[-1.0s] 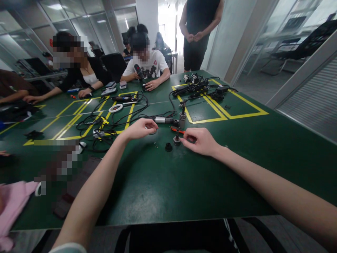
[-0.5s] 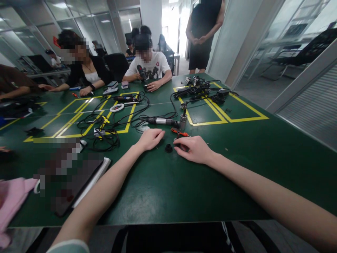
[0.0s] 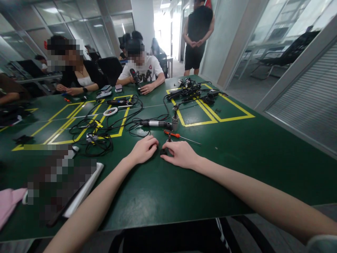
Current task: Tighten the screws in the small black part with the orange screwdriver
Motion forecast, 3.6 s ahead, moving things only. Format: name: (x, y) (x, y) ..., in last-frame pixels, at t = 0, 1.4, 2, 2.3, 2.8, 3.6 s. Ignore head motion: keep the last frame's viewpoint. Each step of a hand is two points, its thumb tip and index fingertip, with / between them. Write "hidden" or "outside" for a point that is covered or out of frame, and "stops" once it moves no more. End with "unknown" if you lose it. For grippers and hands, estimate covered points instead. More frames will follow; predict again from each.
small black part: (163, 152) (170, 140) (170, 139) (170, 139) (170, 138) (209, 130)
round metal base with shaft: (170, 140) (177, 142) (177, 142) (177, 142) (176, 141) (207, 137)
right hand: (162, 155)/(163, 150) (166, 146)/(167, 141) (167, 146)/(167, 142) (167, 146)/(166, 141) (165, 144)/(165, 141) (204, 134)/(203, 132)

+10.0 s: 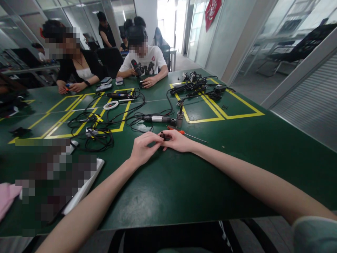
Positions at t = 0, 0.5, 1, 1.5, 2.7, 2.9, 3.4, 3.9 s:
gray metal cylinder: (180, 119) (180, 119) (180, 119) (180, 119) (180, 119) (180, 119) (181, 119) (189, 100)
left hand: (162, 141)/(163, 143) (162, 140)/(162, 143) (163, 140)/(159, 141) (163, 139)/(160, 141) (164, 142)/(166, 131) (167, 143)/(169, 131) (169, 143)/(169, 136) (169, 142)/(169, 139)
right hand: (156, 147)/(157, 143) (156, 147)/(156, 143) (158, 147)/(156, 142) (158, 146)/(157, 143) (158, 147)/(154, 142) (158, 147)/(156, 143) (174, 129)/(176, 129) (176, 134)/(176, 132)

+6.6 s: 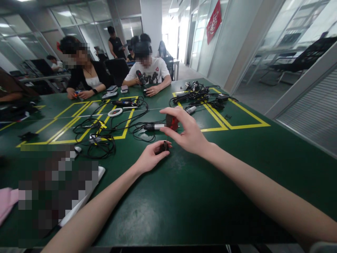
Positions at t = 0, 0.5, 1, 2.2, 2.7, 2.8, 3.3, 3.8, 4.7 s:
left hand: (172, 153)/(172, 146) (173, 154)/(173, 146) (173, 154)/(173, 146) (170, 157)/(172, 148) (164, 157)/(173, 146) (167, 157)/(172, 146) (169, 157)/(171, 147) stops
right hand: (163, 127)/(157, 113) (168, 122)/(158, 108) (169, 120)/(156, 111) (160, 123)/(147, 115) (163, 119)/(150, 116) (161, 120)/(150, 117) (155, 126)/(155, 122) (161, 124)/(152, 119) (156, 128)/(158, 121)

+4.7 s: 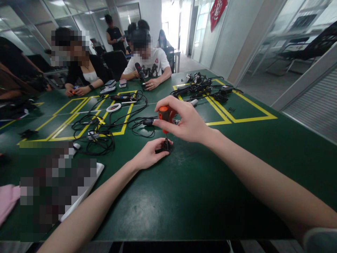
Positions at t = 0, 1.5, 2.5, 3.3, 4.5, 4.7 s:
left hand: (171, 153)/(173, 144) (169, 151)/(173, 146) (158, 149)/(164, 145) (161, 147)/(157, 152) (163, 144)/(165, 142) (163, 144)/(166, 142)

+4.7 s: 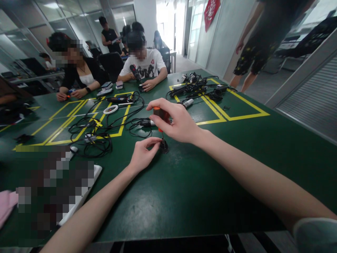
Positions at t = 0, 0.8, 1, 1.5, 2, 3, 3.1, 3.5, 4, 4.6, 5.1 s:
left hand: (160, 144)/(163, 142) (162, 147)/(167, 143) (168, 152)/(168, 142) (170, 152)/(168, 144) (170, 152)/(171, 142) (169, 151)/(172, 145) (169, 151)/(172, 147) (169, 151)/(170, 150) (168, 152)/(170, 147) stops

